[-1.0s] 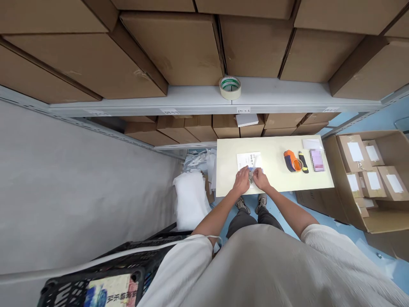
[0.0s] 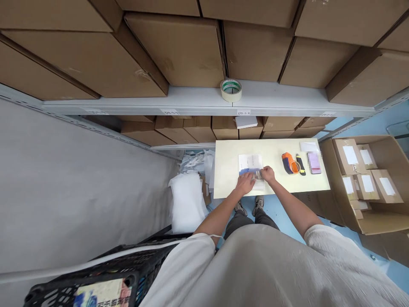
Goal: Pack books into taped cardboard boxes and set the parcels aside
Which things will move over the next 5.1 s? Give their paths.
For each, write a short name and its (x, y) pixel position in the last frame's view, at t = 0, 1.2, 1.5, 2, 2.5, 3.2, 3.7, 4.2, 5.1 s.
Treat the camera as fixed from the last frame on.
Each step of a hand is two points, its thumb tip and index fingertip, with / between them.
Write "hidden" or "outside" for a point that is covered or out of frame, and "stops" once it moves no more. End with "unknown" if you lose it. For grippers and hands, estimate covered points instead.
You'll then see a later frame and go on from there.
white and blue book in translucent wrap: (251, 171) (246, 165) (247, 165) (254, 165) (265, 165) stops
black and yellow utility knife: (300, 165) (300, 165) (300, 165) (300, 165) (300, 165) (300, 165) (304, 161) (285, 155) (227, 166)
left hand: (254, 180)/(254, 174) (237, 172)/(236, 167) (239, 173)/(236, 169) (246, 175)/(243, 167) (258, 177)/(256, 169) (271, 181)/(271, 174) (268, 182)/(269, 176) (256, 180)/(257, 173) (219, 184)/(220, 175)

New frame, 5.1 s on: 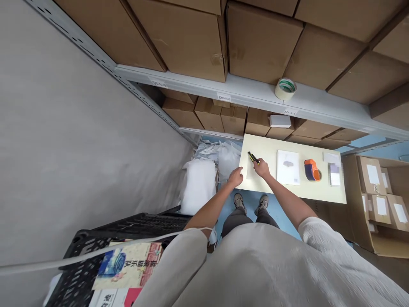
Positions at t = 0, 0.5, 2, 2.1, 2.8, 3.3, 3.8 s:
black and yellow utility knife: (254, 159) (253, 164) (284, 168) (290, 168) (325, 172) (320, 173) (322, 176)
left hand: (241, 175)/(243, 167) (239, 176)/(242, 168) (257, 172)/(261, 166) (262, 172)/(266, 166) (286, 174)/(288, 170) stops
right hand: (253, 162)/(254, 161) (253, 167)/(255, 166) (284, 170)/(283, 172) (290, 171)/(288, 171) (324, 176)/(325, 173) (319, 179)/(317, 176) (312, 172)/(308, 169)

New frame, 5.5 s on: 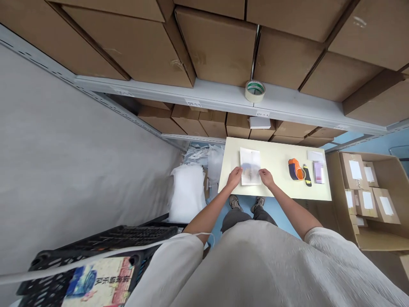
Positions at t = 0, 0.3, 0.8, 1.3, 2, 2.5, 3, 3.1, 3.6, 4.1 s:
white and blue book in translucent wrap: (251, 166) (248, 168) (248, 168) (247, 168) (238, 159) (236, 157) (236, 156) (236, 155) (241, 156) (241, 156)
left hand: (241, 168)/(243, 170) (239, 174)/(237, 172) (236, 173)/(233, 169) (237, 173)/(237, 169) (232, 164)/(230, 157) (231, 163)/(230, 157) (230, 164)/(231, 159) (230, 164)/(231, 159) (238, 171)/(238, 163) (248, 192)/(246, 183)
right hand: (260, 172)/(258, 172) (258, 174)/(259, 170) (258, 174)/(260, 170) (258, 174)/(259, 171) (246, 165)/(248, 161) (245, 163)/(246, 160) (245, 163)/(245, 160) (246, 163)/(246, 161) (255, 168)/(251, 165) (262, 181)/(257, 180)

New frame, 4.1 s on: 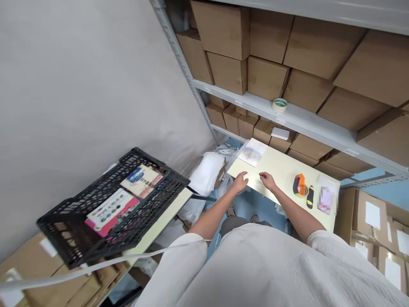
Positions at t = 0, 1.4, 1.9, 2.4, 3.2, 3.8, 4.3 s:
left hand: (246, 179)/(249, 173) outside outside outside outside outside outside
right hand: (261, 177)/(258, 175) outside (80, 299)/(83, 286) (72, 293)/(82, 276) (68, 301)/(77, 289) (54, 306)/(64, 293) unknown

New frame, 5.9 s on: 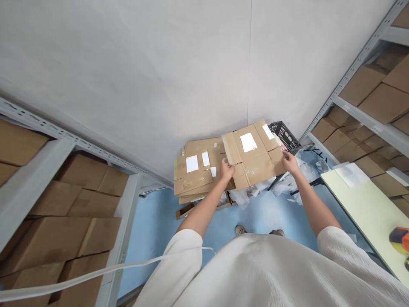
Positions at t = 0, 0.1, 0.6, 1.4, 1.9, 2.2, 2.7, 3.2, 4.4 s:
cardboard box with white labels: (254, 154) (258, 152) (314, 161) (355, 179) (352, 180) (349, 182) (347, 183) (358, 184) (383, 180)
right hand: (283, 160)/(280, 153) (289, 160)/(286, 153) (345, 176)/(343, 167) (383, 198)/(385, 192) (372, 197)/(375, 194) (363, 206)/(365, 207) (366, 208)/(368, 210) (386, 210)/(386, 210) unknown

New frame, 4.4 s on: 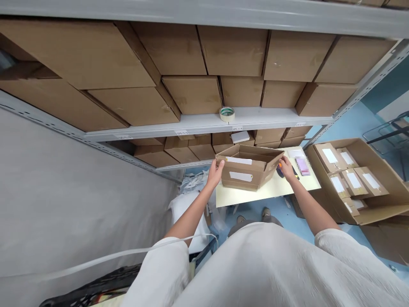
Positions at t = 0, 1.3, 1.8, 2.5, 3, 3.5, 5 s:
cardboard box with white labels: (248, 167) (265, 166) (264, 166) (262, 167) (266, 176) (264, 168) (262, 172)
left hand: (222, 160)/(223, 158) (248, 172)/(248, 166) (247, 164)/(238, 158) (247, 161)/(240, 155) (252, 167)/(248, 165) unknown

